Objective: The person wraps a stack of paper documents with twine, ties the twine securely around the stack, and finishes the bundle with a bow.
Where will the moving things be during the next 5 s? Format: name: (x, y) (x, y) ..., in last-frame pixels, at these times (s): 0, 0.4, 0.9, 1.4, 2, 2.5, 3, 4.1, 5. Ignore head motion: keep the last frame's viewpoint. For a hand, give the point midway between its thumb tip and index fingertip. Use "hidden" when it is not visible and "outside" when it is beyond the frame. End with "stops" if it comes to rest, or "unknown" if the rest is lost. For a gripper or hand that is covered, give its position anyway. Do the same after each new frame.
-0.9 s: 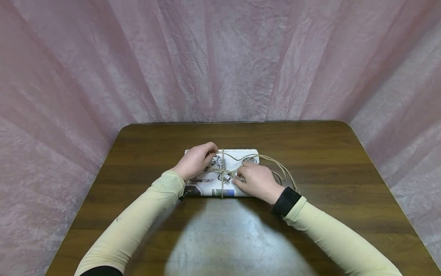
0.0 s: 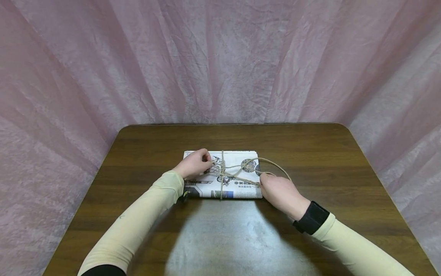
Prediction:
length of tan twine: (233, 174) (233, 174) (234, 176) (234, 177) (243, 180) (238, 175) stops
left hand: (208, 163) (221, 171) (217, 165) (215, 163) (239, 189) (231, 167) (205, 163) (231, 172) (225, 172)
right hand: (261, 184) (264, 188) (274, 193) (288, 202) (288, 201) (295, 196) (320, 199) (270, 191) (306, 206)

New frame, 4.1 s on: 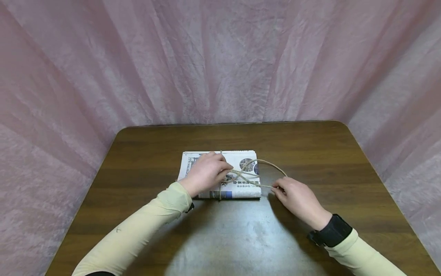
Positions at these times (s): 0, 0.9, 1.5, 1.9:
left hand: (230, 172) (224, 172) (216, 187) unknown
right hand: (270, 190) (306, 204) (277, 174) unknown

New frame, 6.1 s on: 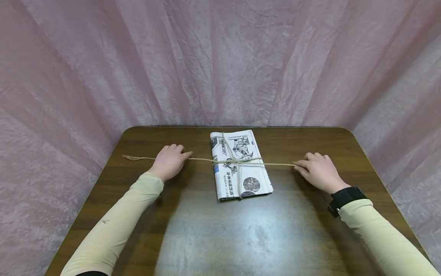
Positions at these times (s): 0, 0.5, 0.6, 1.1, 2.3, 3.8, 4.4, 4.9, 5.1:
stack of folded newspapers: (238, 164) (238, 164) (238, 164) (241, 179) (241, 182) (238, 188) stops
length of tan twine: (237, 163) (236, 162) (236, 163) (236, 178) (240, 180) (240, 186) (238, 187) stops
left hand: (189, 156) (223, 165) (223, 166) (223, 179) (212, 178) (213, 175) (206, 180) (203, 180) (197, 181)
right hand: (291, 165) (253, 165) (252, 167) (253, 185) (261, 183) (257, 185) (258, 186) (261, 178) (269, 176)

